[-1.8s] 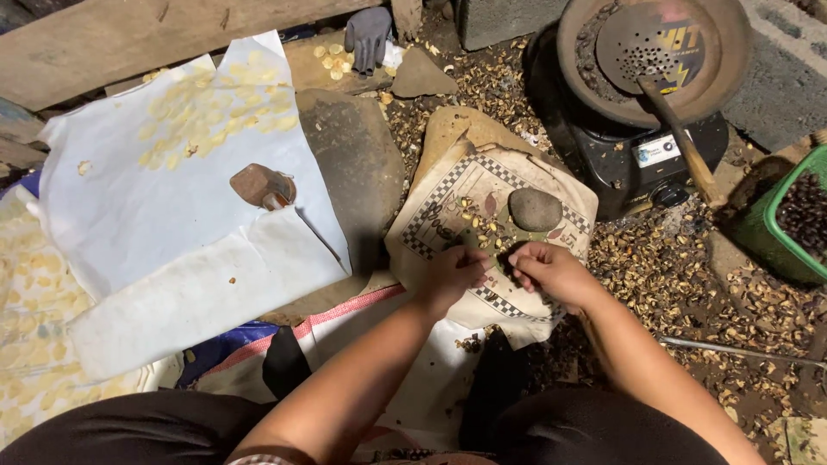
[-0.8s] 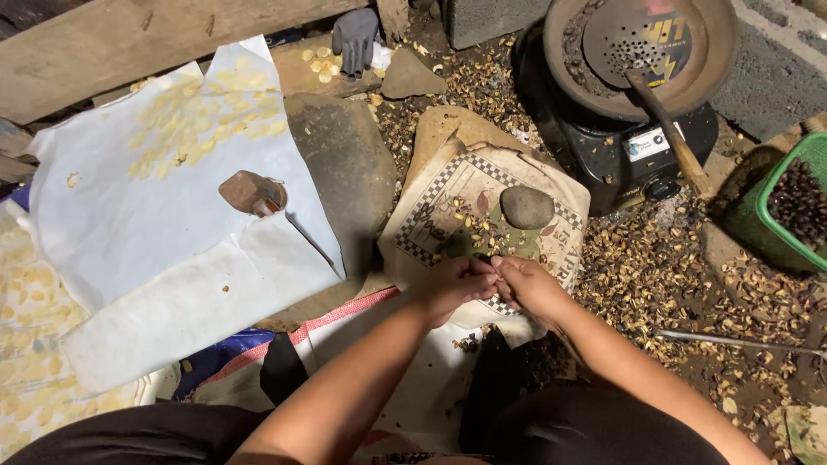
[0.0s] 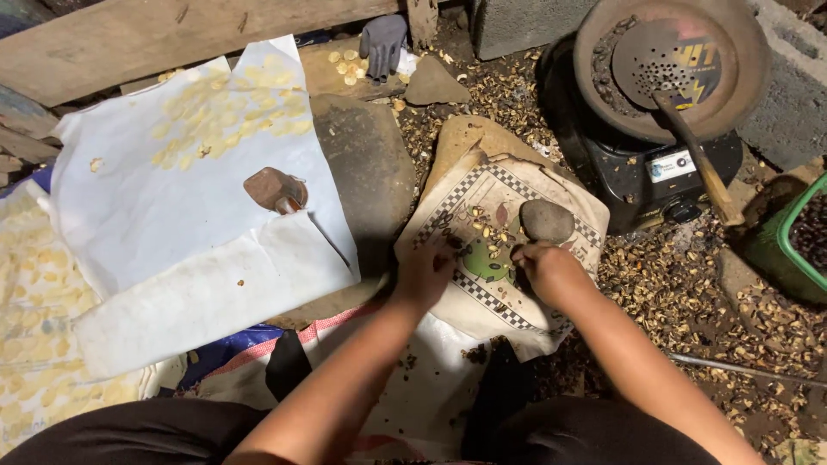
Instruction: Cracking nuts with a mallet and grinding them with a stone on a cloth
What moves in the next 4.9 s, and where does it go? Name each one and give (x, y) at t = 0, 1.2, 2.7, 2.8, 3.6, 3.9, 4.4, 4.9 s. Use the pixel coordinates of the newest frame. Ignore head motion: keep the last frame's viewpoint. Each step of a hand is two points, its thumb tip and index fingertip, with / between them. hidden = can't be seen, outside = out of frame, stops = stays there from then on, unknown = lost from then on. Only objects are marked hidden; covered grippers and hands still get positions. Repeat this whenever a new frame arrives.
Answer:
handful of pale yellow nut kernels: (487, 230) (487, 230) (451, 260) (452, 259) (111, 137) (233, 175) hidden hidden
left hand: (458, 263)/(451, 258) (474, 239)/(469, 248) (456, 239)/(461, 245) (450, 231)/(465, 232) (72, 95)/(95, 93) (220, 158)/(228, 155) (252, 173)/(247, 162) (256, 183)/(255, 168)
right hand: (523, 267)/(521, 263) (505, 254)/(501, 247) (492, 214)/(488, 211) (477, 223)/(479, 208) (283, 277)/(277, 266) (292, 291)/(305, 285) (308, 200)/(341, 190) (280, 170)/(326, 175)

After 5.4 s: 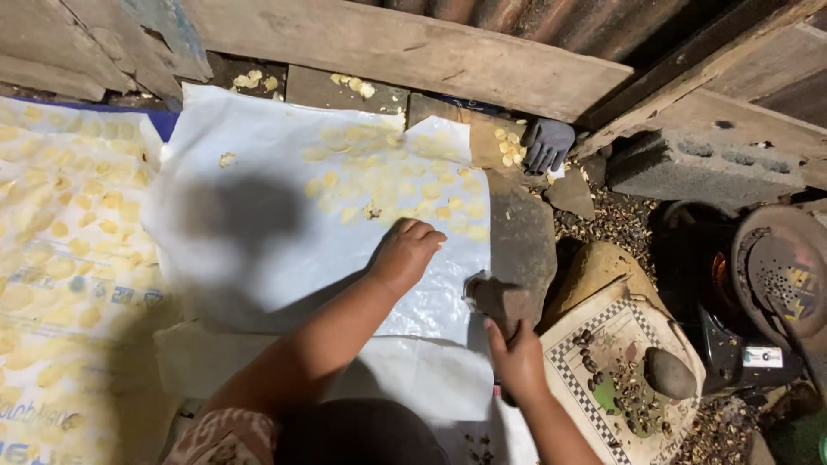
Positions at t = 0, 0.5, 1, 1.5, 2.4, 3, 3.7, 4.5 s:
square-headed mallet: (500, 302) (489, 254) (487, 245) (494, 222) (489, 231) (459, 235) (463, 228) (453, 208)
left hand: (439, 247)/(443, 239) (436, 246)/(439, 234) (418, 253)/(425, 245) (444, 249)/(438, 244) (415, 249)/(418, 242) (416, 244)/(411, 241) (400, 247)/(398, 244) (388, 252)/(391, 244)
right hand: (480, 326)/(503, 335) (470, 275)/(497, 274) (475, 265)/(502, 265) (478, 253)/(497, 262) (472, 250)/(495, 256) (448, 259)/(469, 262) (454, 255)/(474, 259) (445, 236)/(473, 226)

